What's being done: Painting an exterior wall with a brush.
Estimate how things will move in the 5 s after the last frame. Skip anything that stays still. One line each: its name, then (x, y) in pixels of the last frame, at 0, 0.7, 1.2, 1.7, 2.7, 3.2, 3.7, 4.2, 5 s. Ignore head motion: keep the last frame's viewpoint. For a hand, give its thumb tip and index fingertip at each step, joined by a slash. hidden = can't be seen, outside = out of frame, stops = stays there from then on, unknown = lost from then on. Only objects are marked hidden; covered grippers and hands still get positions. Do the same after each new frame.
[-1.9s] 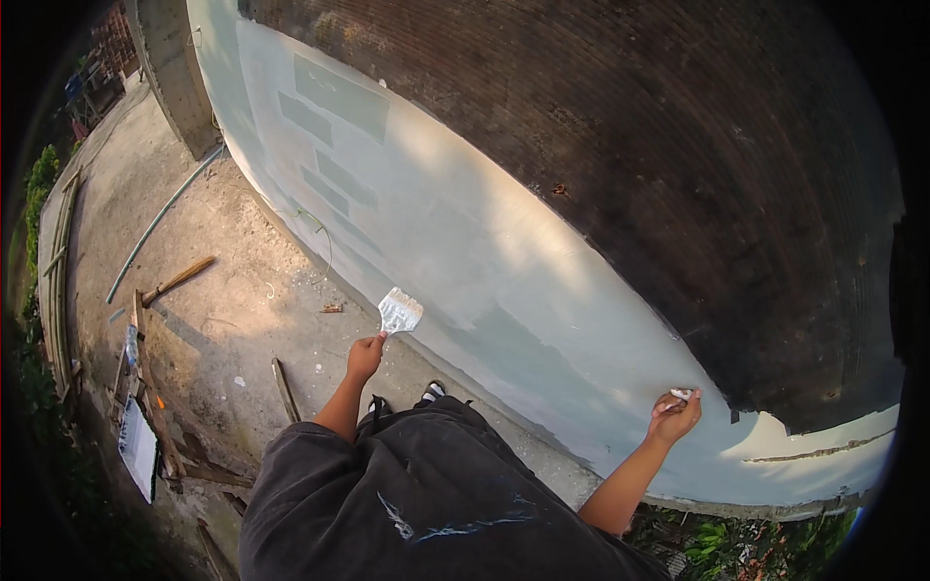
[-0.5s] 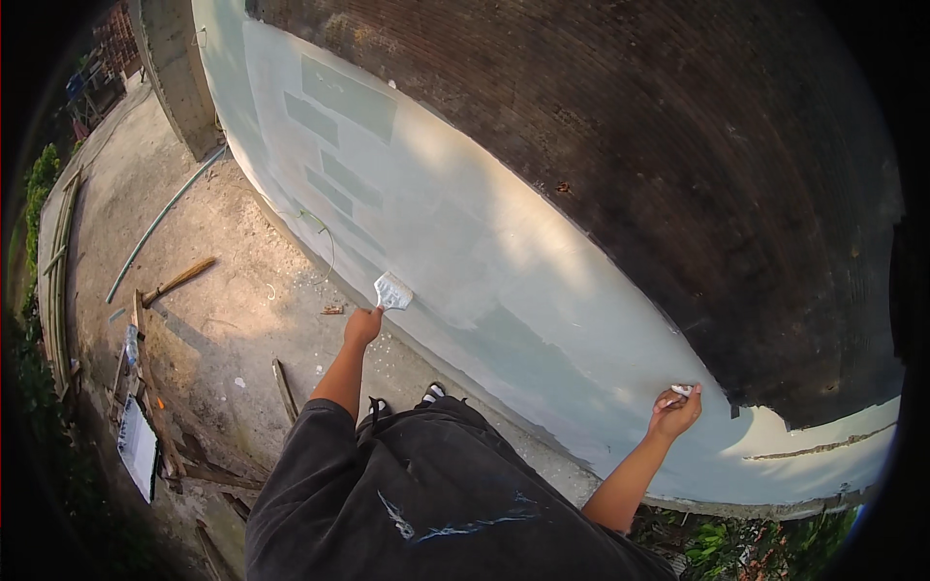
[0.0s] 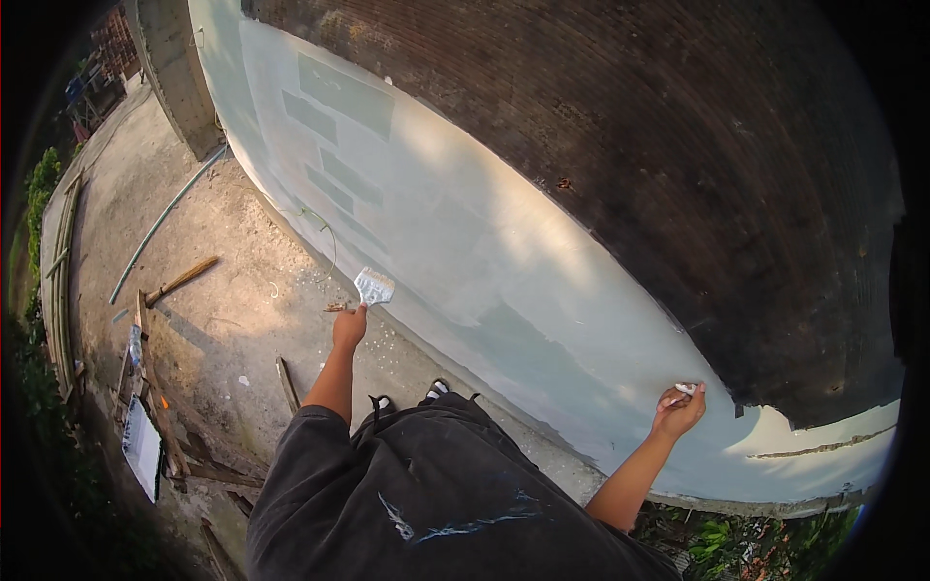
wide paint-covered brush: (372, 290) (413, 247) (421, 301) (435, 290) (432, 318) (461, 234) (411, 354) (412, 354) (340, 347)
small white cigarette-like stick: (683, 389) (685, 392) (683, 393) (681, 393) (677, 391) (671, 391) (653, 384) (618, 380) (389, 397)
left hand: (362, 304)/(359, 320) (388, 272)/(395, 296) (408, 319)/(406, 341) (417, 309)/(414, 331) (415, 334)/(412, 356) (430, 273)/(433, 304) (400, 376)/(403, 397) (396, 393)/(409, 413) (306, 387)/(327, 411)
right hand: (707, 385)/(683, 392) (708, 388)/(685, 397) (708, 389)/(685, 398) (705, 391)/(682, 394) (699, 391)/(678, 393) (692, 389)/(671, 391) (666, 382)/(650, 385) (632, 376)/(615, 381) (332, 386)/(317, 369)

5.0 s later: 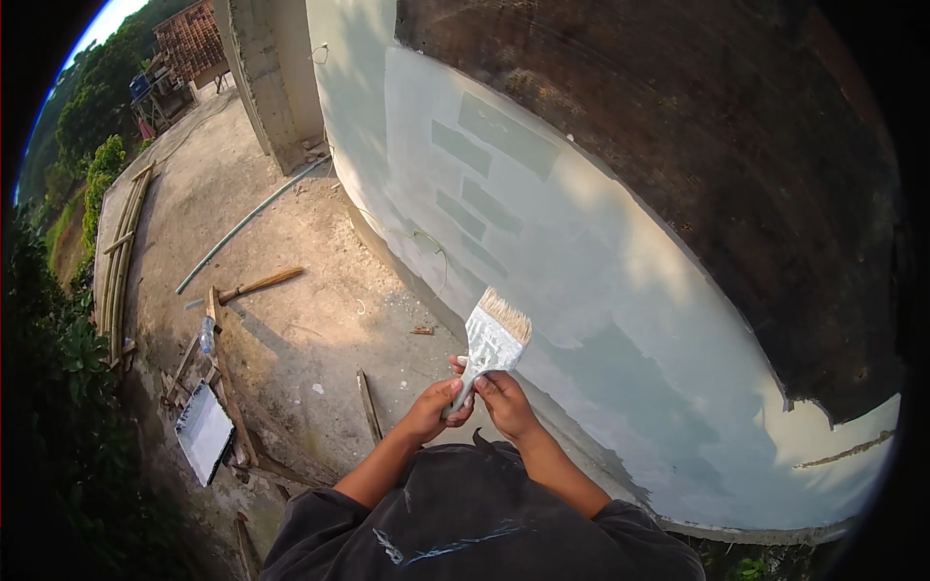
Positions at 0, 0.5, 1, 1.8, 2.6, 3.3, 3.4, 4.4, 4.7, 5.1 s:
wide paint-covered brush: (490, 346) (497, 305) (529, 243) (515, 252) (501, 249) (443, 237) (440, 237) (213, 269) (175, 331) (181, 382)
small white cigarette-like stick: (517, 396) (391, 387) hidden hidden hidden hidden hidden hidden hidden hidden
left hand: (454, 380)/(468, 404) (388, 384)/(400, 399) (355, 454)/(355, 459) (356, 432)/(359, 437) (359, 455)/(361, 460) (342, 439)/(348, 446) (341, 441)/(347, 448) (230, 387)/(233, 391) (223, 412)/(226, 411) (237, 448)/(240, 445)
right hand: (480, 379)/(462, 366) (488, 330)/(488, 329) (535, 278)/(544, 274) (516, 283)/(524, 282) (502, 260)/(497, 263) (450, 252)/(448, 262) (446, 253)/(445, 263) (231, 268)/(230, 272) (188, 315)/(188, 316) (180, 363)/(184, 363)

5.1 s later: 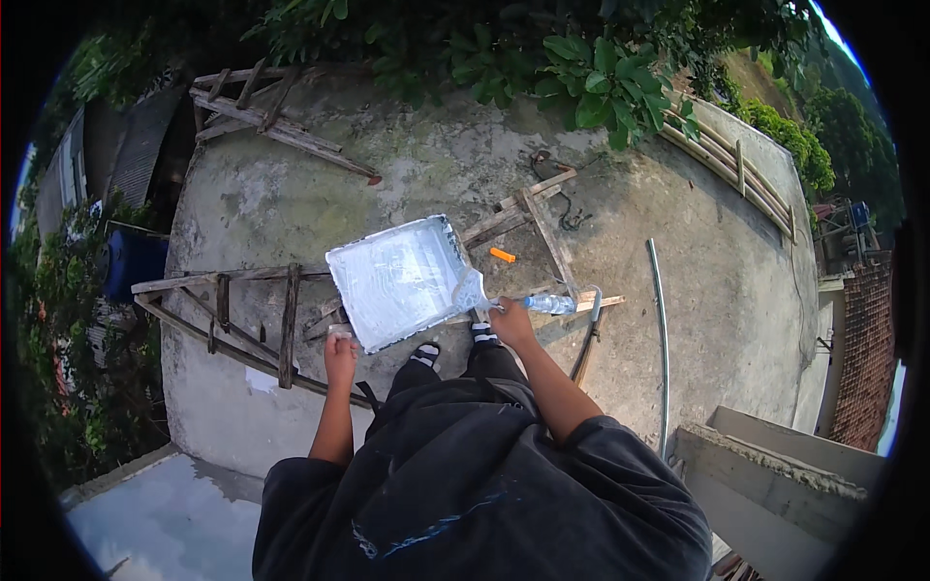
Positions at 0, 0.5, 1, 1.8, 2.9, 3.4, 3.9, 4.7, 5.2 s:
wide paint-covered brush: (472, 295) (470, 292) (462, 289) (438, 235) outside outside outside outside outside
left hand: (349, 339)/(353, 342) (393, 416)/(385, 413) (429, 459)/(421, 458) (455, 480)/(447, 479) (549, 526)/(544, 524) outside outside outside outside
right hand: (494, 311)/(496, 309) (482, 286)/(488, 285) (476, 284)/(479, 281) (472, 257)/(463, 251) outside outside outside outside outside

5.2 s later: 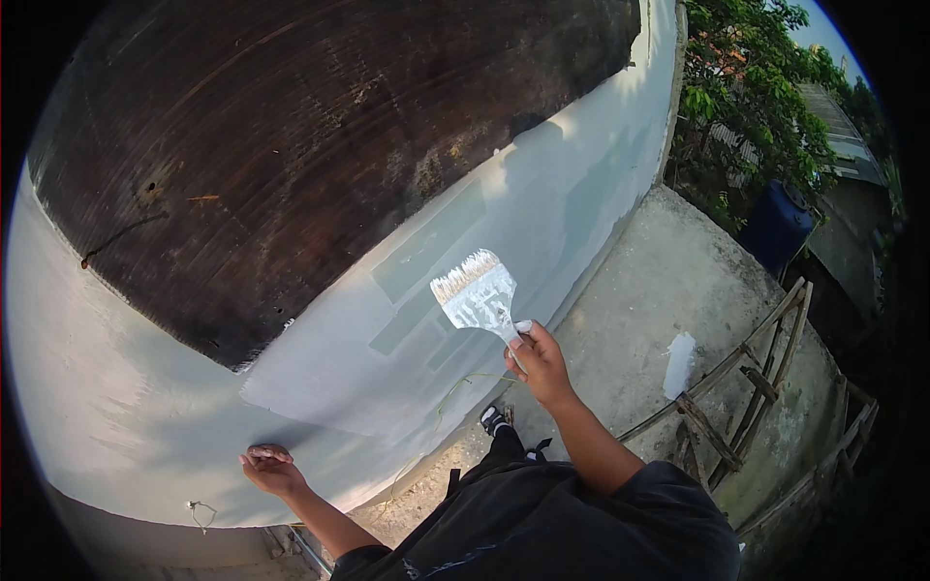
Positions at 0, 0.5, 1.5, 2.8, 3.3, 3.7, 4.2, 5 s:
wide paint-covered brush: (481, 301) (447, 298) (431, 285) (432, 308) (434, 306) (431, 303) (432, 305) (444, 300)
right hand: (515, 340)/(509, 337) (479, 338)/(475, 334) (463, 326)/(459, 322) (463, 342)/(461, 340) (464, 343)/(462, 340) (463, 340)/(461, 338) (464, 342)/(462, 341) (473, 339)/(472, 340)

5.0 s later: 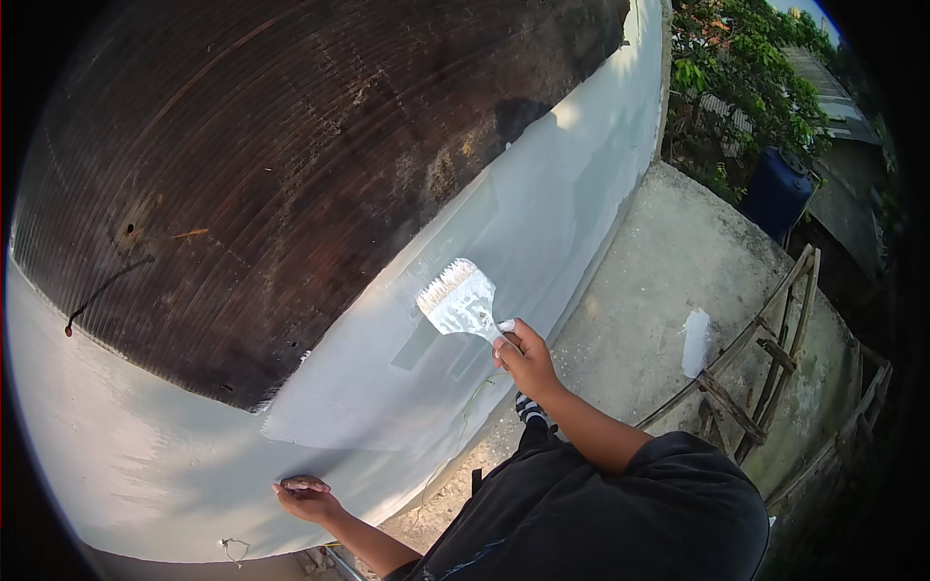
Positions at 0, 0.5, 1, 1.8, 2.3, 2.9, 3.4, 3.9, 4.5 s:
wide paint-covered brush: (464, 306) (460, 314) (454, 327) (469, 314) (463, 318) (492, 288) (478, 296) (501, 271) (491, 281)
right hand: (497, 344)/(497, 345) (494, 351)/(494, 351) (493, 358)/(492, 359) (504, 348)/(507, 350) (501, 350)/(503, 349) (513, 333)/(515, 335) (508, 334)/(508, 335) (524, 317)/(523, 313) (518, 322)/(518, 323)

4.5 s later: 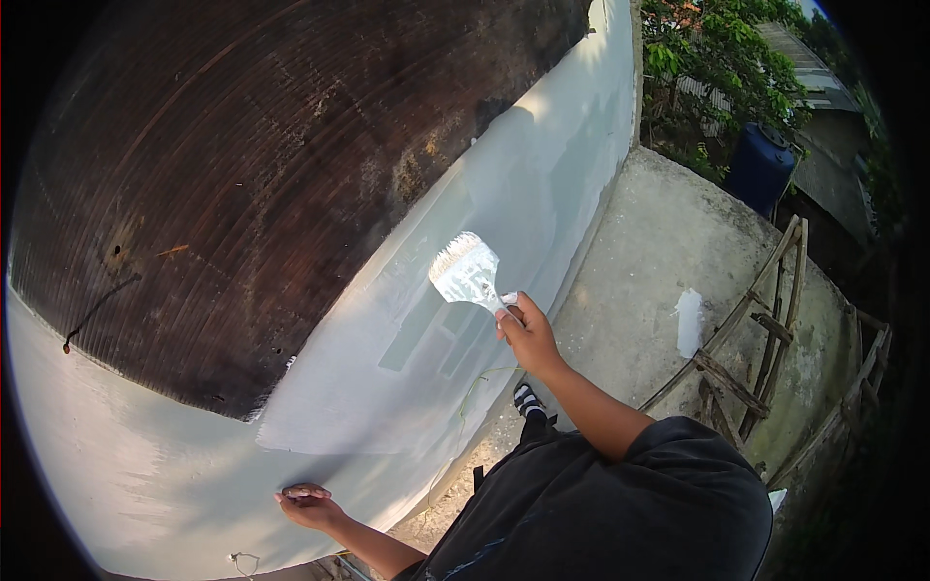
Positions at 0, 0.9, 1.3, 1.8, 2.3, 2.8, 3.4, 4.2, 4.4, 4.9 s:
wide paint-covered brush: (471, 276) (478, 263) (483, 248) (469, 267) (479, 257) (501, 231) (468, 276) (484, 249) (500, 229) (503, 227)
right hand: (501, 315)/(501, 316) (514, 294)/(513, 294) (514, 284)/(513, 286) (510, 290)/(510, 292) (512, 287)/(513, 288) (524, 269)/(526, 272) (508, 291)/(508, 293) (521, 267)/(521, 270) (528, 258)/(527, 260) (530, 258)/(530, 261)

